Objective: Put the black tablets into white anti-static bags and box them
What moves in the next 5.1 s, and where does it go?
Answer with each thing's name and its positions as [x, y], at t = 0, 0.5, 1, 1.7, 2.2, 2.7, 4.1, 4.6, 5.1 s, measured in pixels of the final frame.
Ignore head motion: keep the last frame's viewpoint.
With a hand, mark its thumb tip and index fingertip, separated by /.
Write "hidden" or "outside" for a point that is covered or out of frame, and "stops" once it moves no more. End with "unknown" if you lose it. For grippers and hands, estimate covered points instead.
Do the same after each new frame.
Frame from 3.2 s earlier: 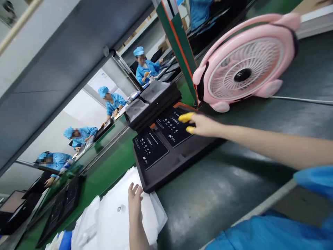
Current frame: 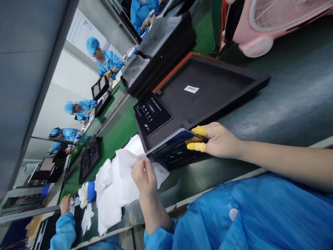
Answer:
black tablet: [177, 148] [179, 127] [173, 136] [165, 146] [176, 126] [199, 87] stops
black tablet: [153, 115] [153, 115] [153, 115] [153, 115] [153, 115] [153, 115] [158, 115] [149, 111] [153, 84]
white anti-static bag: [139, 172] [132, 138] [161, 152] [165, 144] [175, 120] [198, 87] stops
left hand: [89, 180]/[91, 175] [161, 154]/[164, 161] [195, 137]/[195, 145] [144, 140]/[141, 140] [148, 127]/[147, 125] [177, 94]/[176, 93] [149, 155]/[145, 156] [133, 154]/[135, 156] [119, 157]/[122, 158]
right hand: [188, 145]/[188, 144] [189, 119]/[192, 117] unknown

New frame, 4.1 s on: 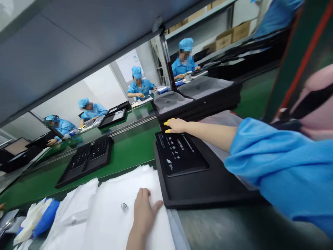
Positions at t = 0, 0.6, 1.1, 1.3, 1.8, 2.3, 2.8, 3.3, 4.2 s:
black tablet: [181, 151] [181, 144] [229, 118] [267, 140] [267, 183] [259, 225] [232, 226] [207, 195] [177, 211]
white anti-static bag: [130, 210] [128, 215] [145, 219] outside outside outside [167, 229] [148, 179] [217, 235]
left hand: [156, 199]/[151, 197] [135, 186]/[138, 191] [125, 185]/[128, 189] [183, 221]/[184, 223] [207, 229]/[204, 230] [164, 212]/[166, 209] [214, 249]/outside [188, 216]/[190, 225] [237, 220]/[202, 185]
right hand: [166, 132]/[164, 125] [161, 124]/[164, 119] [309, 93]/[312, 92] outside outside outside [293, 227]/[282, 222] [283, 198]/[267, 195] [238, 208]/[237, 210]

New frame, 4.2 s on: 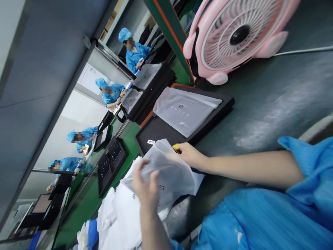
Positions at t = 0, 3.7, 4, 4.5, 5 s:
black tablet: [162, 177] [128, 97] stops
white anti-static bag: [160, 177] [128, 97] stops
black foam tray: [111, 165] [111, 165] [111, 165] [118, 144] [121, 139]
left hand: [157, 165]/[147, 157] [141, 98]/[149, 101] [162, 140]/[163, 145] [140, 124]/[130, 119] [131, 110]/[125, 110]

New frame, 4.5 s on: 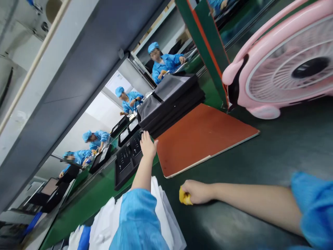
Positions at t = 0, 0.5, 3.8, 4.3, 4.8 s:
black tablet: [136, 146] [136, 146] [136, 146] [136, 146] [211, 135]
white anti-static bag: [137, 217] [137, 217] [137, 217] outside [185, 245]
black foam tray: [130, 158] [133, 154] hidden [202, 178] [202, 178]
left hand: [156, 141]/[147, 133] [150, 123]/[143, 121] [149, 208]/[148, 214] [192, 235]/[192, 247] [245, 249]/[237, 241]

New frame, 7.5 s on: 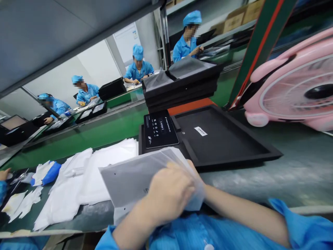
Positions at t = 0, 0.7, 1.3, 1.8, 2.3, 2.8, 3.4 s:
black tablet: [151, 182] [156, 172] [187, 159] [202, 126] [216, 133] stops
white anti-static bag: [150, 183] [156, 170] [189, 156] [202, 125] [216, 132] stops
left hand: [190, 186]/[189, 181] [134, 168]/[130, 169] [171, 153]/[166, 152] [191, 116]/[191, 119] [180, 122]/[177, 122] [167, 150]/[176, 161] [153, 157]/[148, 170]
right hand: [172, 164]/[176, 176] [199, 154]/[195, 150] unknown

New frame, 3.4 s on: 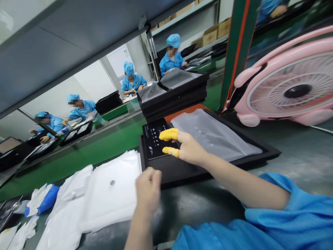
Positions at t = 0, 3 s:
black tablet: [159, 138] [177, 184]
right hand: [163, 149]/[160, 139] [184, 169]/[183, 172]

